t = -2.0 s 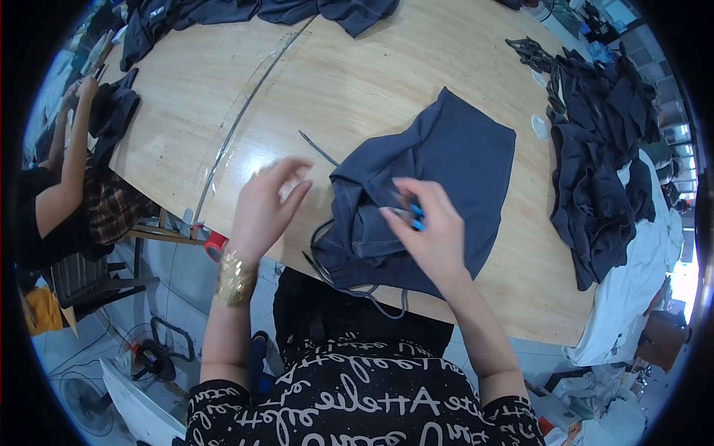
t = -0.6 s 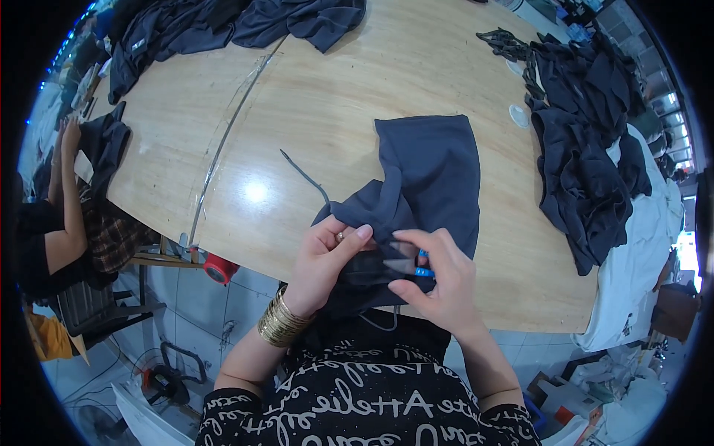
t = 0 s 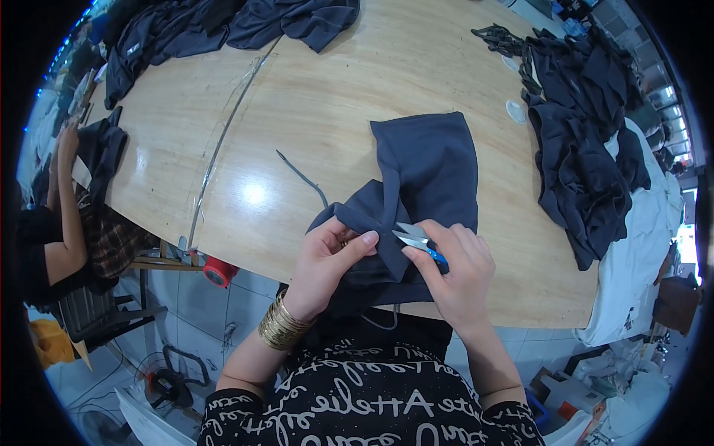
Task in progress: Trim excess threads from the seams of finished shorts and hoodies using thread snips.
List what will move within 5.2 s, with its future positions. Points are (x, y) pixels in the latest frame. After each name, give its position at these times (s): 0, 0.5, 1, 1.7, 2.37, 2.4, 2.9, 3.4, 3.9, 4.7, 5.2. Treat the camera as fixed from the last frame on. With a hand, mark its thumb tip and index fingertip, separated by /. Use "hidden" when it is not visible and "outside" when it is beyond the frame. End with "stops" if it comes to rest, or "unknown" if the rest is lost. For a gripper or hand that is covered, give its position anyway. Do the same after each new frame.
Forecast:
dark gray drawstring shorts: (402, 210) (403, 209) (403, 211) (403, 211) (406, 230) (408, 231) (413, 224) (415, 218) (436, 218) (319, 161) (297, 169)
blue-handled thread snips: (422, 243) (421, 250) (420, 251) (419, 251) (466, 225) (470, 223) (455, 233) (461, 266) (432, 236) (337, 236) (391, 227)
left hand: (371, 234)/(377, 222) (376, 237)/(380, 231) (380, 242)/(385, 235) (382, 242)/(387, 239) (397, 225)/(406, 206) (395, 228)/(406, 216) (411, 228)/(405, 243) (414, 220)/(415, 235) (388, 226)/(392, 226) (304, 184)/(323, 175) (334, 208)/(340, 203)
right hand: (406, 250)/(423, 229) (409, 257)/(425, 239) (410, 258)/(425, 241) (411, 255)/(426, 239) (435, 227)/(440, 240) (438, 226)/(444, 239) (428, 230)/(440, 217) (413, 267)/(439, 247) (407, 248)/(414, 214) (347, 235)/(340, 212) (370, 242)/(392, 211)

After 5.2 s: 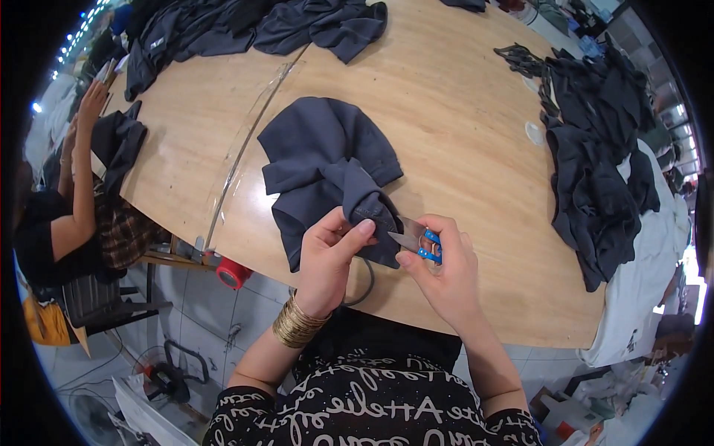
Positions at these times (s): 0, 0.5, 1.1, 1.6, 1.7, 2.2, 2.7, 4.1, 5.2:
dark gray drawstring shorts: (329, 178) (329, 175) (331, 176) (331, 175) (331, 175) (331, 174) (332, 175) (327, 180) (411, 222)
blue-handled thread snips: (418, 241) (412, 232) (413, 233) (410, 231) (411, 231) (413, 232) (413, 233) (511, 220) (530, 227)
right hand: (397, 254)/(420, 226) (395, 238)/(412, 226) (396, 238)/(415, 224) (394, 235)/(413, 225) (394, 235)/(413, 225) (396, 235)/(415, 224) (397, 236)/(415, 223) (480, 218)/(488, 210) (526, 229)/(520, 216)

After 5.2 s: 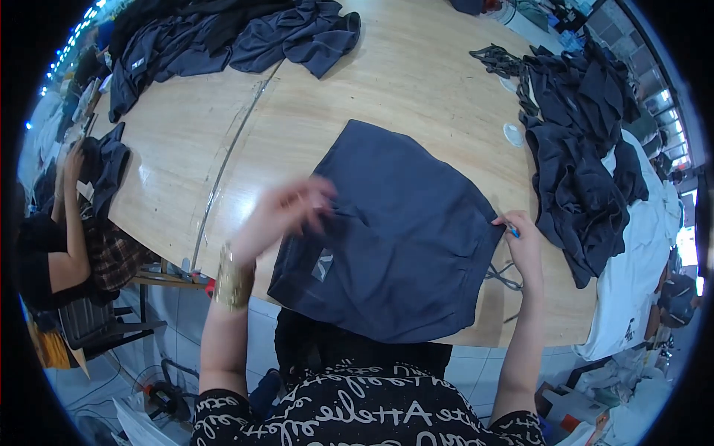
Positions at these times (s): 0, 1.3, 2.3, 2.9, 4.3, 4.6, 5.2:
dark gray drawstring shorts: (390, 234) (386, 237) (398, 242) (398, 247) (414, 268) stops
blue-handled thread snips: (512, 231) (470, 241) (435, 240) (471, 255) (498, 251) (501, 251) (444, 272)
left hand: (319, 200)/(329, 194) (222, 205)/(219, 208) (391, 265)/(377, 252) (356, 237)/(373, 217) (400, 212)/(399, 225) (397, 209)/(401, 222) (425, 232)/(435, 211)
right hand: (509, 234)/(501, 221) (457, 238)/(455, 229) (412, 232)/(417, 213) (443, 247)/(445, 226) (481, 241)/(477, 249) (486, 239)/(482, 247) (435, 251)/(435, 247)

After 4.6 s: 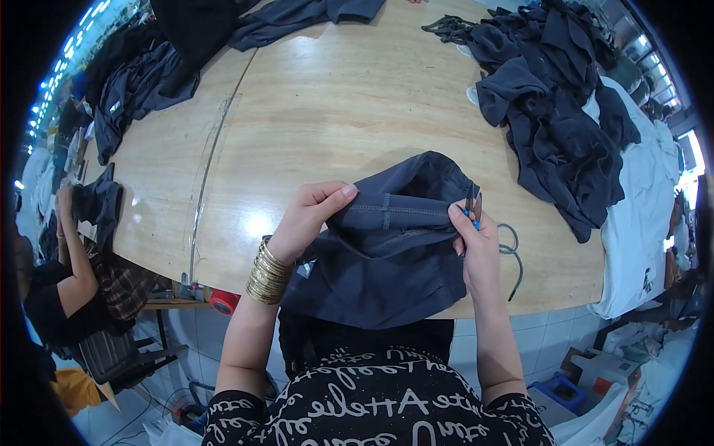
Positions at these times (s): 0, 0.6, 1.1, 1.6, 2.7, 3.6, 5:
dark gray drawstring shorts: (385, 245) (380, 246) (381, 247) (379, 247) hidden (376, 221) (347, 190)
blue-handled thread snips: (472, 213) (413, 243) (420, 248) (454, 228) (412, 228) (494, 211) (465, 222)
left hand: (351, 189)/(361, 201) (385, 206)/(394, 184) (382, 206)/(390, 184) (380, 201)/(386, 177) unknown
right hand: (453, 202)/(451, 212) (400, 223)/(397, 219) (403, 235)/(400, 222) (419, 220)/(428, 211) (402, 233)/(417, 220) (485, 212)/(480, 182) (438, 228)/(437, 210)

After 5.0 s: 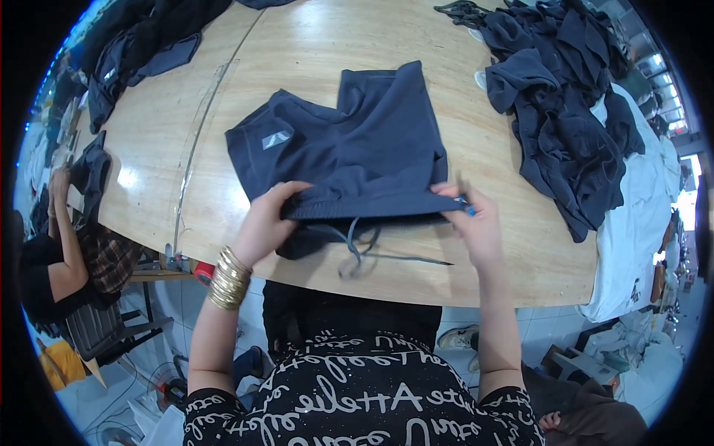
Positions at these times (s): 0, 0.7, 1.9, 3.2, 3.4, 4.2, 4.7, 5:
dark gray drawstring shorts: (346, 162) (342, 176) (333, 179) (347, 157) (347, 157) (359, 157) (331, 168) outside
blue-handled thread snips: (466, 206) (471, 183) (425, 157) (461, 96) (402, 188) (478, 204) (625, 69) hidden
left hand: (292, 217)/(308, 189) (274, 209)/(289, 215) (310, 269)/(325, 279) (317, 233)/(332, 246) (316, 225)/(328, 228) (277, 204)/(256, 190) (114, 106)/(91, 99) unknown
right hand: (438, 210)/(438, 191) (457, 164)/(453, 176) (401, 156)/(419, 113) (430, 108)/(432, 106) (395, 199)/(400, 187) (473, 208)/(483, 191) (577, 61)/(619, 53) unknown

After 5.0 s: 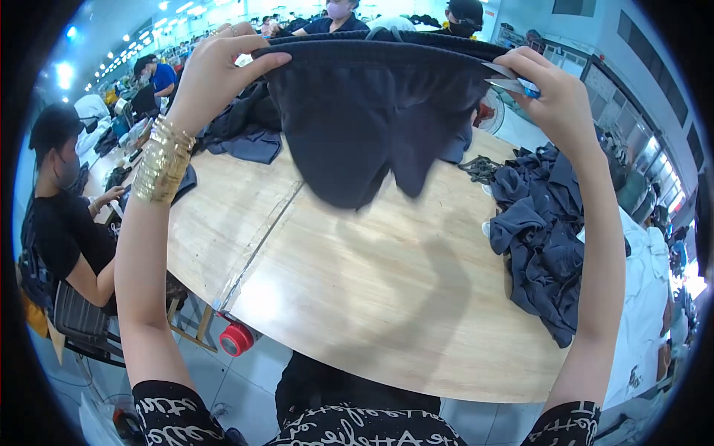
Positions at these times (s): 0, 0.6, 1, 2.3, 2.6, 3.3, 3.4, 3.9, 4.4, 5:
dark gray drawstring shorts: (374, 111) (356, 250) (356, 251) (352, 248) (345, 246) (339, 249) (338, 249) (331, 247) (343, 244) (344, 242)
blue-handled thread snips: (515, 84) (400, 340) (377, 288) (400, 287) (429, 307) (510, 296) (461, 289) (416, 329) hidden hidden
left hand: (280, 65)/(254, 61) (322, 321)/(315, 311) (349, 316)/(350, 299) (346, 318)/(348, 305) (291, 269)/(298, 262) (269, 262)/(284, 253) (267, 265)/(281, 256) (255, 261)/(273, 249) (273, 255)/(290, 242) (274, 244)/(289, 230)
right hand: (507, 88)/(501, 71) (408, 339)/(398, 319) (366, 287)/(375, 283) (381, 283)/(383, 289) (414, 301)/(410, 305) (500, 301)/(509, 290) (442, 286)/(446, 274) (400, 334)/(401, 332) (460, 342)/(463, 344) (494, 353)/(496, 357)

